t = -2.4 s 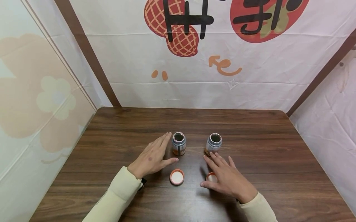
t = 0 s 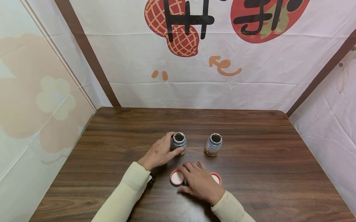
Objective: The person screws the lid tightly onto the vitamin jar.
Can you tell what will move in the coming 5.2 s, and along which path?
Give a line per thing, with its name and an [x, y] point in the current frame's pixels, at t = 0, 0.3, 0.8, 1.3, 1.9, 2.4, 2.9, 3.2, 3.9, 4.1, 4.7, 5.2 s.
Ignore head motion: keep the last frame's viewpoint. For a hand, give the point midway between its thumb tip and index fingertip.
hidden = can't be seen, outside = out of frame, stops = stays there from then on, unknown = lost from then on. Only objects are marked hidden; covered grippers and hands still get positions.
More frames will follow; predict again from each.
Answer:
gray jar lid with orange inner rim: [177, 178] [177, 178] [177, 178] [176, 178] [176, 179] [177, 179] [178, 178] [179, 178] [180, 176] [181, 175] [182, 173] [183, 170]
left hand: [172, 141] [172, 140] [173, 140] [174, 140] [173, 141] [174, 143] [174, 143] [174, 144] [174, 146] stops
right hand: [170, 179] [169, 178] [170, 178] [170, 179] [171, 179] [172, 180] [172, 179] [172, 179] [173, 178] [174, 178] [173, 175] [173, 168]

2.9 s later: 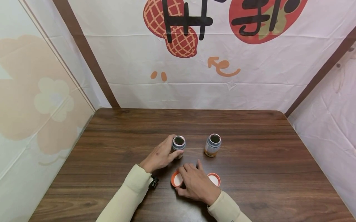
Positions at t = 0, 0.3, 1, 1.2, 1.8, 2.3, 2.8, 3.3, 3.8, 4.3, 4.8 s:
gray jar lid with orange inner rim: [177, 179] [178, 178] [180, 176] [180, 176] [181, 173] [183, 171] [184, 169] [188, 164] [189, 159] [189, 156] [187, 154]
left hand: [173, 144] [173, 145] [174, 146] [174, 146] [174, 146] [176, 148] [175, 149] [175, 151] stops
right hand: [171, 180] [171, 179] [173, 178] [173, 178] [172, 175] [172, 168] [175, 169] [178, 163] [178, 159] [179, 155] [178, 153]

